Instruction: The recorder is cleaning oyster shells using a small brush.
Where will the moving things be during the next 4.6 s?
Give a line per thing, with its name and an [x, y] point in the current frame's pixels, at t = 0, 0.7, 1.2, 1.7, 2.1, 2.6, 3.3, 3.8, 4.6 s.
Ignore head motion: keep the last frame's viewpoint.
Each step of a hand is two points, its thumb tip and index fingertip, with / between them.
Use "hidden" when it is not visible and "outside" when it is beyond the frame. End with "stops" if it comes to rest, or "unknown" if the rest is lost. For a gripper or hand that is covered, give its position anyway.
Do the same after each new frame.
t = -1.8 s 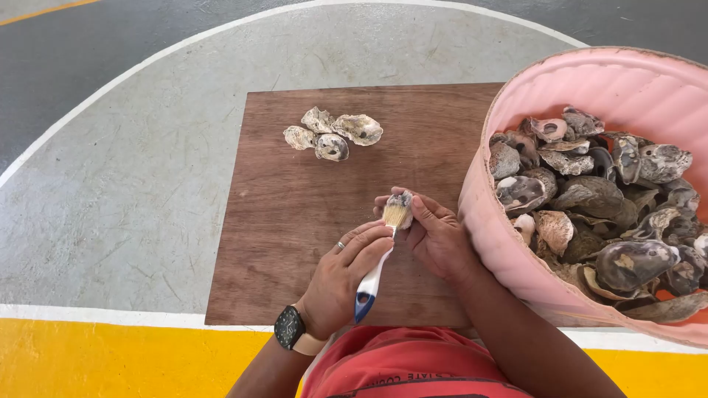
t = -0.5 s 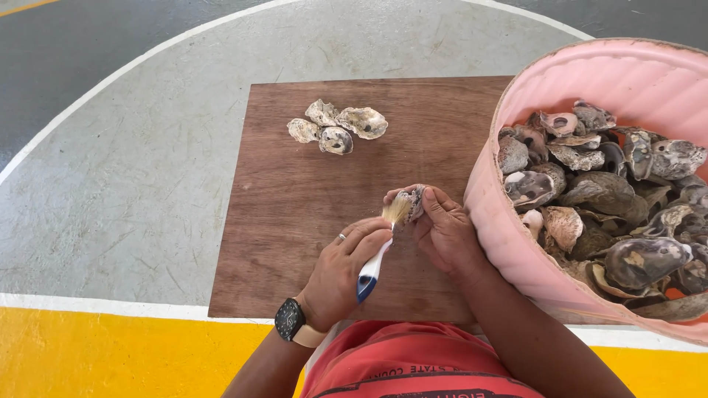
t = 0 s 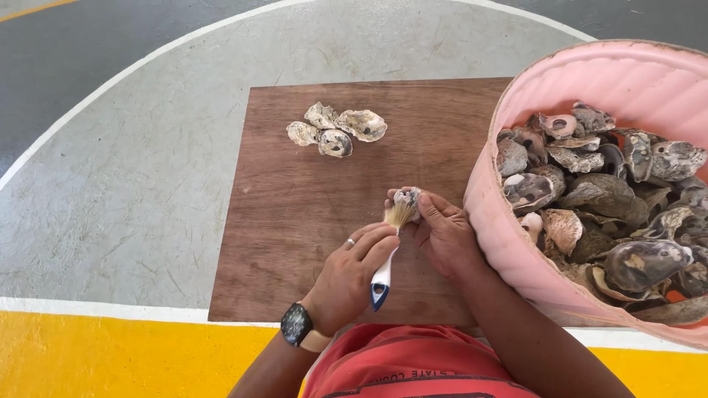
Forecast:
small brush with white and blue handle: [387, 256] [391, 262] [379, 258] [375, 266] [373, 260] [364, 238] [351, 231] [348, 238] [384, 266]
left hand: [381, 263]/[395, 238] [390, 266]/[401, 239] [378, 265]/[390, 238] [377, 271]/[382, 243] [369, 262]/[383, 233] [379, 229]/[378, 215] [362, 226]/[361, 209] [364, 228]/[362, 213] [387, 266]/[395, 241]
right hand: [426, 194]/[403, 192] [424, 196]/[401, 195] [428, 193]/[409, 193] [431, 192]/[411, 189] [430, 192]/[414, 182] [422, 201]/[407, 191] [404, 218]/[402, 198] [413, 212]/[408, 187] [421, 203]/[406, 190]

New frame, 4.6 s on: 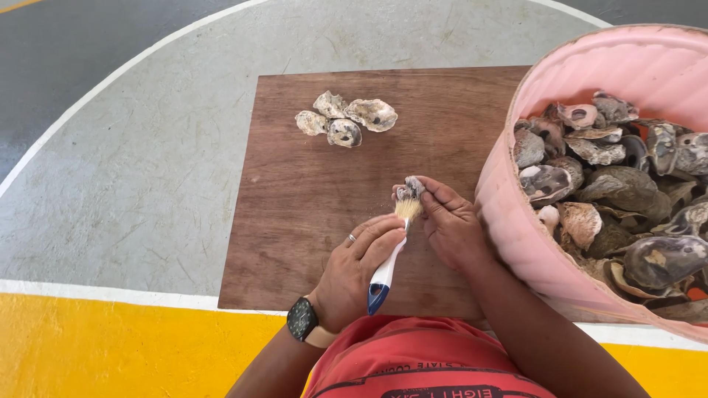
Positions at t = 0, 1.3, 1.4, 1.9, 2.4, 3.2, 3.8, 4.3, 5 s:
small brush with white and blue handle: [391, 258] [339, 250] [342, 254] [360, 251] [362, 251] [342, 239] [353, 249] [373, 249] [390, 249]
small dark gray oyster shell: [408, 192] [345, 117] stops
white knobbly oyster shell: [596, 134] [596, 134] [596, 134] [596, 134] [596, 117] [421, 246] [427, 220] [409, 209] [411, 203]
left hand: [393, 258]/[402, 232] [352, 242]/[353, 225] [359, 244]/[359, 226] [378, 242]/[378, 228] [381, 241]/[379, 227] [363, 230]/[361, 214] [373, 241]/[368, 224] [388, 243]/[394, 223] [389, 253]/[402, 225]
right hand: [427, 194]/[412, 180] [360, 159]/[361, 149] [365, 210]/[365, 185] [632, 177]/[636, 134] [593, 133]/[590, 119] [445, 226]/[429, 218] [447, 190]/[427, 192] [426, 214]/[419, 188] [425, 209]/[421, 187]

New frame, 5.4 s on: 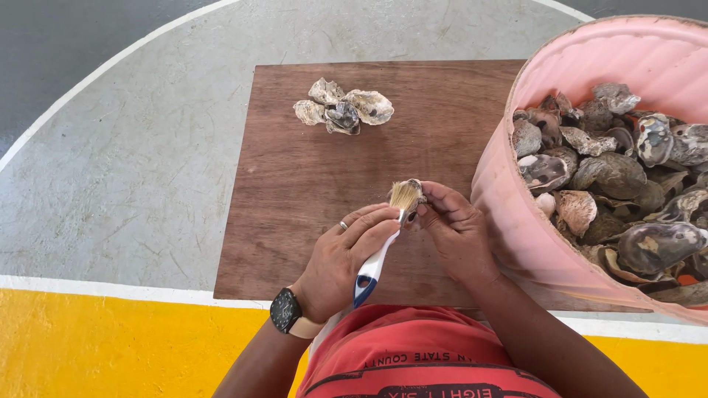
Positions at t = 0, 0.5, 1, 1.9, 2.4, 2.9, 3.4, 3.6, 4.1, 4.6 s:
small brush with white and blue handle: [381, 245] [377, 246] [366, 251] [369, 251] [380, 260] [387, 263] [378, 262] [354, 257] [373, 253] [377, 250]
white knobbly oyster shell: [408, 200] [407, 198] [409, 194] [409, 191] [405, 190] [406, 189] [407, 188] [412, 186] [408, 190] [409, 194]
left hand: [383, 251]/[398, 222] [377, 254]/[390, 228] [363, 258]/[380, 227] [369, 258]/[385, 225] [384, 258]/[395, 231] [388, 263]/[400, 239] [375, 266]/[386, 240] [360, 256]/[372, 232] [384, 246]/[387, 230] [375, 262]/[390, 234]
right hand: [419, 209]/[415, 187] [424, 205]/[418, 183] [423, 198]/[418, 179] [421, 197]/[419, 183] [422, 191]/[416, 175] [423, 191]/[416, 174] [423, 192]/[415, 171] [431, 183]/[419, 167] [429, 181]/[411, 172] [431, 178]/[410, 170]

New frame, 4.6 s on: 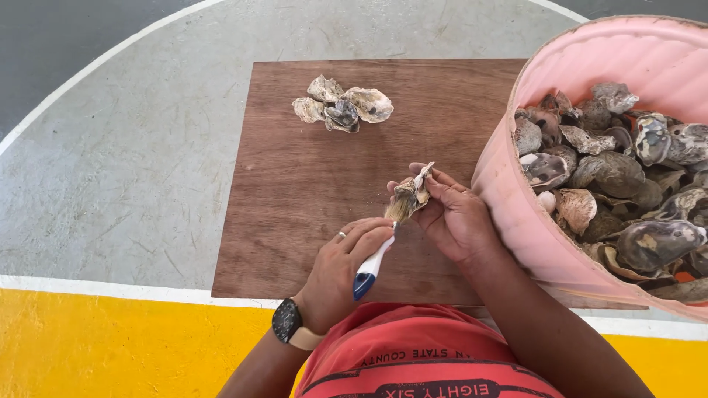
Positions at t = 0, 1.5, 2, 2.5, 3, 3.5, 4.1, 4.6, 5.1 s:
small brush with white and blue handle: [379, 248] [384, 247] [384, 252] [378, 249] [373, 254] [369, 263] [387, 267] [370, 261] [378, 261]
left hand: [377, 259]/[393, 231] [383, 255]/[398, 224] [382, 262]/[397, 231] [373, 262]/[390, 230] [373, 261]/[386, 233] [374, 265]/[384, 236] [387, 270]/[401, 241] [372, 268]/[384, 238] [387, 262]/[392, 241]
right hand: [434, 176]/[413, 168] [440, 177]/[406, 175] [438, 172]/[403, 173] [437, 174]/[402, 176] [437, 172]/[400, 177] [440, 166]/[403, 174] [438, 165]/[400, 177] [442, 165]/[409, 178] [449, 157]/[420, 177]

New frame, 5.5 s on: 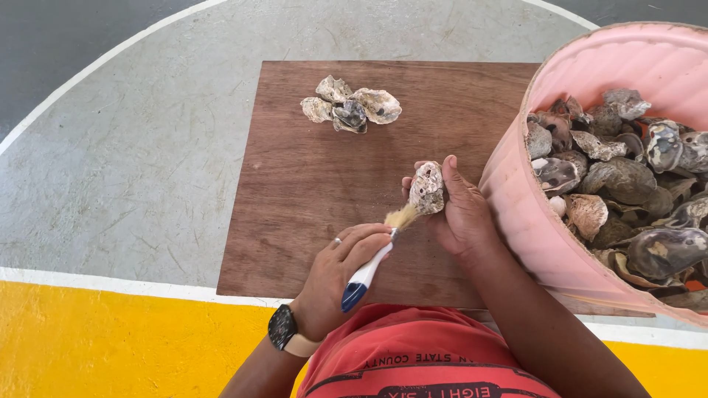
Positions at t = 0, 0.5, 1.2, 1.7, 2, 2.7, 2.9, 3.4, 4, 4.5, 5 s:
small brush with white and blue handle: [376, 256] [366, 253] [396, 266] [398, 263] [375, 259] [365, 249] [382, 259] [370, 269] [389, 269] [390, 262] [333, 253]
white knobbly oyster shell: [427, 188] [431, 185] [423, 186] [418, 185] [423, 182] [412, 190] [421, 194] [426, 192] [425, 198] [423, 196] [392, 151]
left hand: [385, 258]/[390, 238] [369, 257]/[381, 227] [393, 263]/[404, 237] [397, 256]/[407, 231] [376, 257]/[387, 231] [379, 240]/[383, 224] [391, 259]/[399, 238] [385, 262]/[388, 244] [392, 262]/[401, 241] [387, 264]/[400, 238] [346, 247]/[345, 233]
right hand: [455, 157]/[424, 168] [453, 161]/[429, 165] [442, 164]/[425, 177] [440, 165]/[425, 169] [447, 162]/[429, 167] [439, 167]/[409, 174] [443, 164]/[415, 175] [444, 159]/[419, 173] [434, 160]/[412, 178] [435, 162]/[416, 176] [393, 147]/[400, 132]

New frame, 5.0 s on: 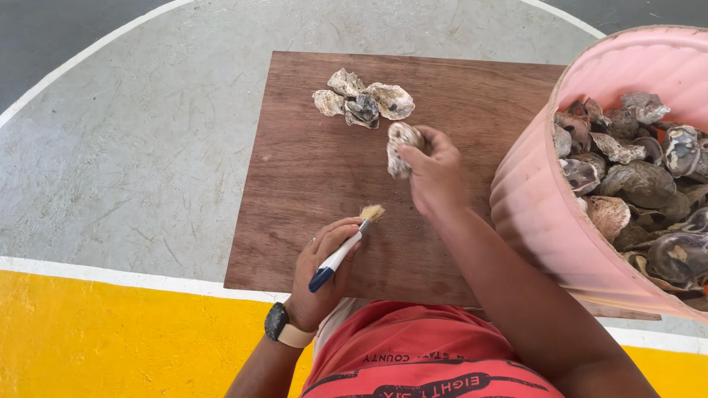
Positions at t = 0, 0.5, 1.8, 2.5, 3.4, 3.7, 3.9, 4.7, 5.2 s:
small brush with white and blue handle: [344, 249] [343, 254] [357, 241] [374, 260] [396, 262] [408, 264] [401, 268] [405, 263] [405, 252]
white knobbly oyster shell: [403, 149] [373, 93] [373, 86] stops
rough gray elongated oyster shell: hidden hidden [698, 96] [426, 210] [430, 218] [429, 217] [429, 217] [429, 215] [423, 210]
left hand: [357, 243]/[356, 229] [356, 248]/[356, 234] [373, 232]/[372, 218] [392, 248]/[394, 233] [394, 267]/[408, 240] [403, 266]/[419, 239] [399, 270]/[414, 241] [404, 256]/[419, 233] [398, 251]/[414, 230]
right hand: [402, 146]/[408, 131] [376, 103]/[399, 72] [700, 117]/[676, 89] [447, 199]/[424, 193] [441, 203]/[428, 194] [442, 202]/[428, 194] [440, 202]/[427, 196] [441, 197]/[427, 192] [439, 197]/[427, 187]

